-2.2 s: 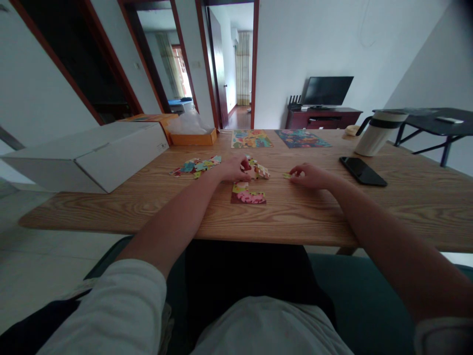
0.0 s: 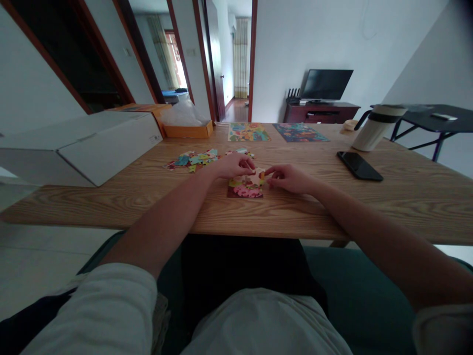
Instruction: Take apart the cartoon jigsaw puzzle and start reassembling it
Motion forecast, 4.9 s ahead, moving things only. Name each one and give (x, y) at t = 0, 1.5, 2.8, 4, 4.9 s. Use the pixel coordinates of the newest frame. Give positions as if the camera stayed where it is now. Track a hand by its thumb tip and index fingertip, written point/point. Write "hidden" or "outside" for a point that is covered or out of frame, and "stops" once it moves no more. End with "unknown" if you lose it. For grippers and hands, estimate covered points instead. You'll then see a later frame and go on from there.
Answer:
pink and brown puzzle piece: (258, 178) (256, 179) (251, 183) (265, 179) (267, 185)
left hand: (255, 174)/(253, 172) (259, 174)/(262, 170) (245, 188)/(247, 175) (244, 178)/(244, 172) (243, 182)/(244, 172)
right hand: (267, 182)/(262, 178) (268, 180)/(260, 179) (258, 186)/(255, 182) (268, 179)/(263, 171) (271, 185)/(269, 181)

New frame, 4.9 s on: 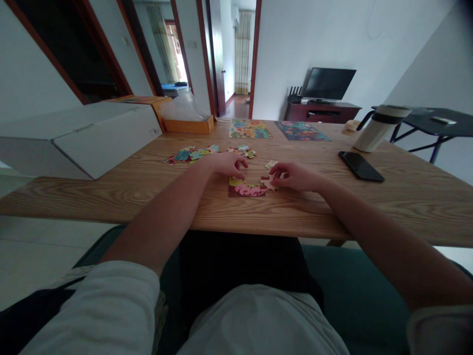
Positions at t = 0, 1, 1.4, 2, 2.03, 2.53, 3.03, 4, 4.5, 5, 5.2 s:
pink and brown puzzle piece: (268, 182) (272, 188) (293, 169) (295, 179) stops
left hand: (244, 179)/(245, 169) (245, 180)/(246, 170) (217, 152)/(214, 148) (211, 152)/(205, 146) (211, 153)/(206, 147) (204, 156)/(200, 153) (211, 163)/(211, 157) (235, 168)/(236, 161) (201, 162)/(198, 154) unknown
right hand: (272, 183)/(270, 178) (272, 187)/(273, 186) (289, 164)/(292, 165) (285, 177)/(287, 178) stops

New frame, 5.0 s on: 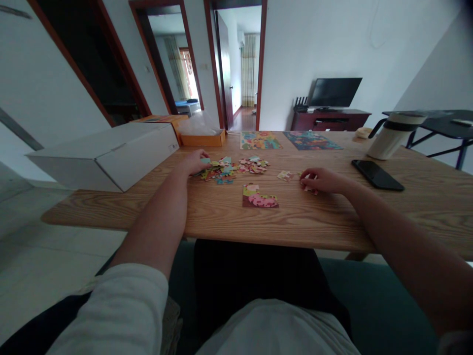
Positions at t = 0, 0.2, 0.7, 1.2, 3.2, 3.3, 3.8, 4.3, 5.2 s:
light green puzzle piece: hidden (209, 159) (231, 161) hidden hidden hidden hidden hidden hidden
cream patterned puzzle piece: hidden hidden hidden hidden hidden hidden (213, 165) (208, 161) (214, 153)

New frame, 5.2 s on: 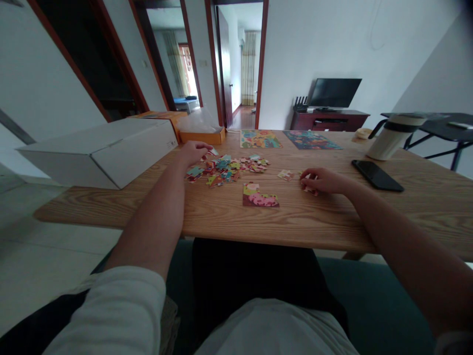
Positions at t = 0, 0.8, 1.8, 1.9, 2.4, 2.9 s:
pink and brown puzzle piece: (310, 188) (310, 188) (311, 174) (311, 174) (313, 173) (318, 177)
left hand: (206, 153)/(212, 150) (223, 159)/(221, 161) (223, 159)/(221, 162) (222, 159)/(220, 162) (219, 159)/(221, 161) (215, 154)/(214, 161)
right hand: (298, 184)/(302, 185) (300, 184)/(301, 184) (305, 165)/(306, 162) (305, 165)/(305, 163) (309, 163)/(308, 157) (313, 167)/(309, 163)

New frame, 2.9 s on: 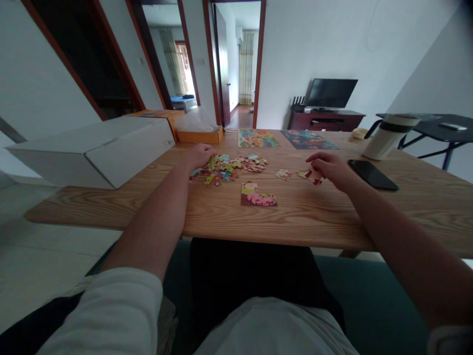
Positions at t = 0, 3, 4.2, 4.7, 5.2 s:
pink and brown puzzle piece: (316, 177) (310, 188) stops
left hand: (213, 153)/(212, 160) (229, 167)/(227, 162) (226, 170)/(229, 159) (226, 169)/(230, 160) (231, 169)/(229, 166)
right hand: (310, 166)/(307, 163) (316, 322)/(312, 324) (295, 278)/(302, 293) stops

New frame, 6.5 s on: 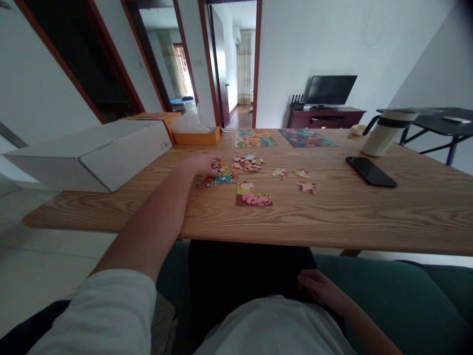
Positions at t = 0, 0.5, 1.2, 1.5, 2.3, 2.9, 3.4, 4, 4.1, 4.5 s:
blue-green puzzle piece: hidden hidden hidden (225, 168) (230, 156) (221, 145) (223, 142) (225, 145) (226, 148) (250, 155)
left hand: (215, 176)/(221, 160) (220, 173)/(223, 154) (217, 170)/(220, 160) (225, 174)/(227, 164) (230, 165)/(231, 156) (225, 150)/(226, 144) (219, 145)/(219, 142) (224, 147)/(222, 146) (225, 149)/(224, 148) (252, 162)/(252, 160)
right hand: (296, 275)/(300, 289) (297, 275)/(300, 289) (296, 274)/(300, 289) (296, 275)/(300, 290) (297, 275)/(300, 289) (293, 282)/(299, 295) (300, 190)/(298, 172) (252, 166)/(252, 160) (252, 167)/(252, 162) (256, 211)/(246, 196)

